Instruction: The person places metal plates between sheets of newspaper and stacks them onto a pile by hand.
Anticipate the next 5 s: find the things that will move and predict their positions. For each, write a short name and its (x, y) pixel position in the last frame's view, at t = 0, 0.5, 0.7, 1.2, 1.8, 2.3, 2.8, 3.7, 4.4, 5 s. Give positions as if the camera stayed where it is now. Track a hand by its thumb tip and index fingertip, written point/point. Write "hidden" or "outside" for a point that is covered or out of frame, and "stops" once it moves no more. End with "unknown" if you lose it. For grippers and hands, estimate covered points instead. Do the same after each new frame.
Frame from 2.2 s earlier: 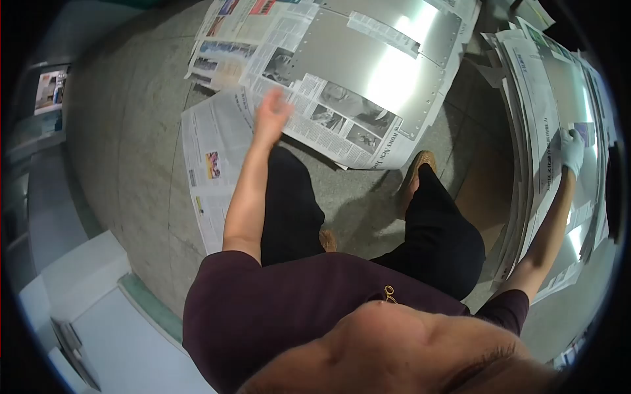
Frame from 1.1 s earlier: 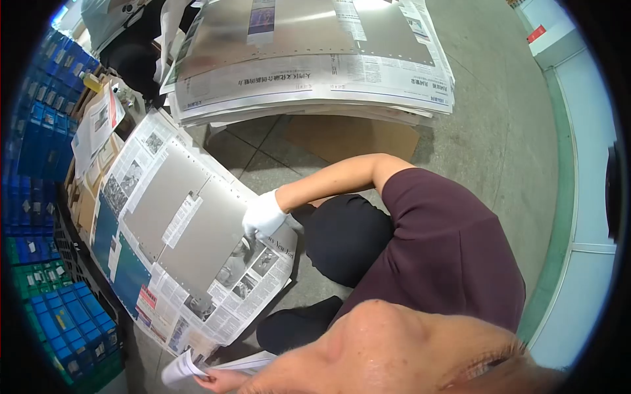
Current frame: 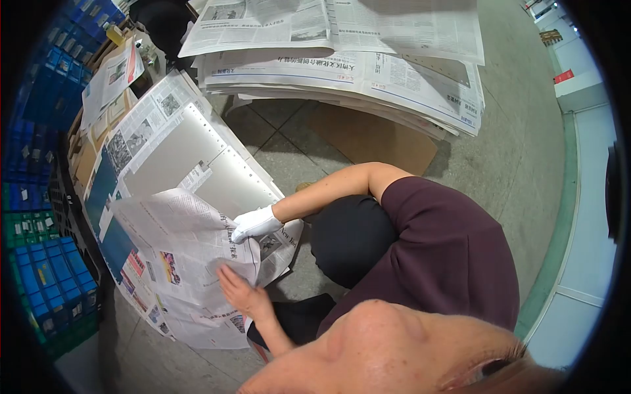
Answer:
newspaper sheet with small purple and yellow picture: (189, 266) (199, 328) (248, 364) (260, 364) (238, 355) stops
notched silver metal plate: (227, 194) (227, 194) (227, 194) (227, 194) (227, 194) (217, 214) (230, 219) stops
left hand: (248, 284)/(223, 266) (244, 348)/(232, 343) (285, 357)/(282, 358) (277, 339)/(272, 340) (196, 276)/(185, 276) (196, 272)/(189, 276) (204, 276)/(207, 280) (192, 282)/(196, 279) stops
right hand: (237, 242)/(239, 246) (247, 249)/(242, 247) (249, 246)/(245, 245) (253, 194)/(251, 190) (276, 182)/(269, 177) (277, 185)/(271, 180) (285, 183)/(279, 184) (284, 186)/(280, 185) (289, 189)/(281, 187) (291, 192)/(284, 193)

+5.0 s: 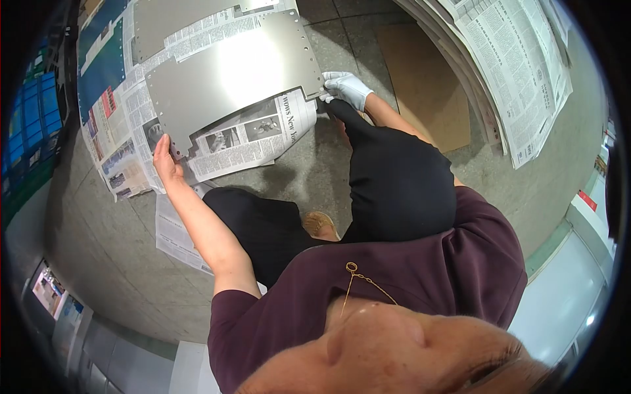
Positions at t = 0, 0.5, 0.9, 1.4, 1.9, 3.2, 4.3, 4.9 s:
notched silver metal plate: (235, 76) (233, 77) (230, 74) (197, 88) (198, 145) (214, 132) (199, 144) (185, 127)
left hand: (165, 137)/(166, 133) (165, 137)/(166, 133) (157, 143)/(159, 139) (125, 157)/(130, 137) (141, 155)/(144, 141) (150, 142)/(153, 132) (139, 155)/(141, 143) (100, 128)/(101, 107)
right hand: (324, 85)/(316, 81) (320, 82)/(310, 76) (321, 87)/(310, 81) (304, 63)/(293, 59) (268, 71)/(259, 53) (285, 73)/(284, 52) (283, 73)/(279, 53) (277, 97)/(266, 90)

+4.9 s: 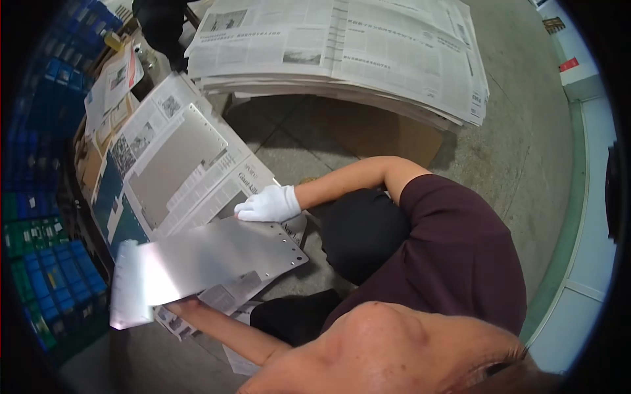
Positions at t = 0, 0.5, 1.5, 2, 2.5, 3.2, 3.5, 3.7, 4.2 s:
notched silver metal plate: (202, 262) (319, 18) outside outside (368, 1) (368, 14) stops
left hand: (147, 275)/(142, 263) (221, 244)/(222, 231) (236, 264)/(239, 258) (235, 264)/(238, 258) (236, 263)/(239, 258) (235, 264)/(238, 258) (241, 258)/(242, 253) (240, 254)/(237, 250) (219, 259)/(212, 256)
right hand: (256, 218)/(246, 217) (307, 89)/(295, 83) (343, 16)/(329, 17) (337, 12)/(325, 12) (344, 11)/(332, 11) (359, 25)/(350, 23) (307, 135)/(298, 136) (295, 206)/(291, 208) (300, 198)/(295, 199)

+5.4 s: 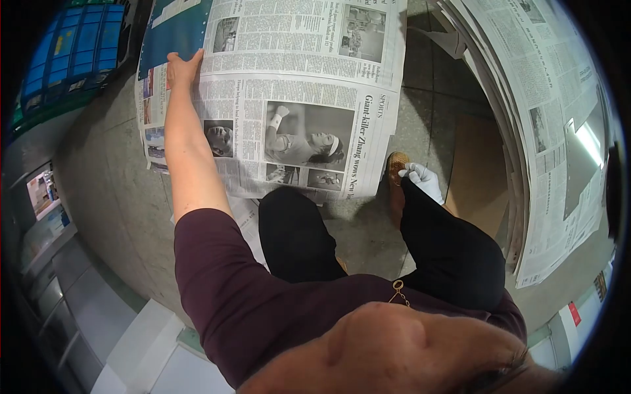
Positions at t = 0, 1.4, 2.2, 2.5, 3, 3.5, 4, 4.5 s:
notched silver metal plate with blue-green reflection: (173, 41) (203, 66) (204, 62) (209, 79) (251, 107) (275, 121) (158, 193) (204, 171)
left hand: (203, 51)/(172, 55) (250, 98)/(213, 84) (231, 81)/(233, 78) (235, 129)/(236, 122) (298, 203)/(298, 197) (300, 210)/(302, 199) (221, 259)/(201, 177) (221, 192)/(217, 177)
right hand: (410, 172)/(404, 168) (398, 172)/(391, 166) (405, 172)/(397, 165) (393, 156)/(386, 138) (383, 170)/(374, 160) (376, 172)/(359, 155) (337, 196)/(308, 189) (364, 159)/(338, 138)

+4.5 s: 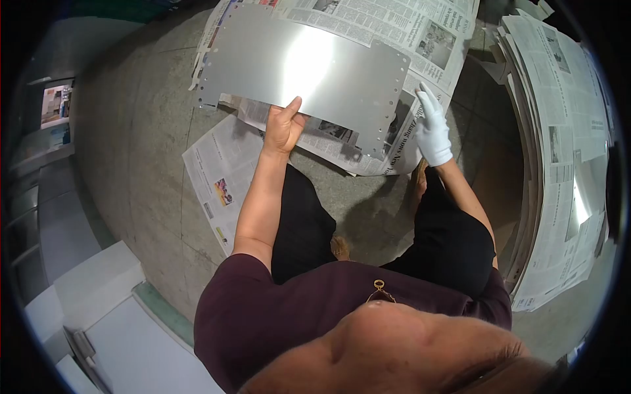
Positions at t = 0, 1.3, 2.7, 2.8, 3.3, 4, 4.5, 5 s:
notched silver metal plate with blue-green reflection: (301, 67) (318, 69) (588, 194) (589, 243) (581, 286) (577, 272) (573, 266) (571, 264)
left hand: (298, 98)/(300, 84) (307, 90)/(307, 76) (421, 170)/(424, 161) (395, 176)/(397, 170) (384, 167)/(386, 164) (379, 163)/(382, 160) (379, 164)/(381, 160) (374, 163)/(376, 158)
right hand: (428, 120)/(418, 91) (419, 135)/(414, 121) (563, 258)/(572, 248) (559, 287)/(565, 280) (557, 317)/(561, 311) (557, 305)/(557, 298) (552, 293)/(553, 292) (550, 292)/(548, 291)

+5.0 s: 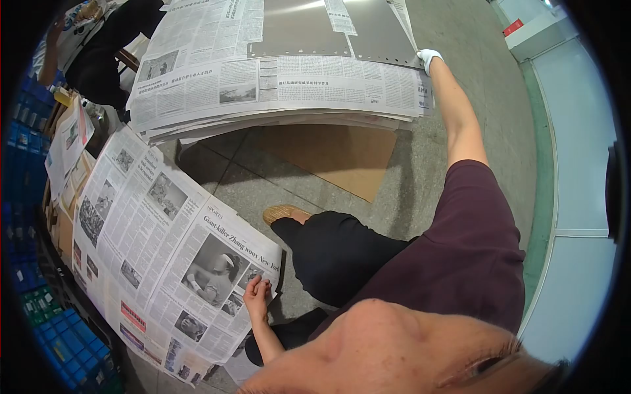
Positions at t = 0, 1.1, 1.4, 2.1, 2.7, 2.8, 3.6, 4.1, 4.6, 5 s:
notched silver metal plate with blue-green reflection: (382, 32) (382, 37) (363, 31) stops
newspaper sports sheet with tennis photo: (175, 246) (175, 246) (175, 246) (175, 246) (175, 246) (175, 246) (180, 281) (212, 369) outside (280, 391)
left hand: (262, 283)/(259, 277) (260, 284)/(259, 279) (261, 284)/(258, 278) (262, 286)/(258, 280) (200, 327)/(190, 340) (206, 346)/(205, 358) (206, 371)/(199, 369) outside (347, 377)/(349, 372) (288, 350)/(291, 345)
right hand: (415, 52)/(415, 54) (429, 53)/(425, 49) (427, 63)/(425, 58) (418, 63)/(420, 60) (283, 204)/(268, 206) (275, 219)/(261, 214) (247, 219)/(246, 219) (243, 216)/(241, 213) (236, 212)/(234, 207) (242, 225)/(244, 222)

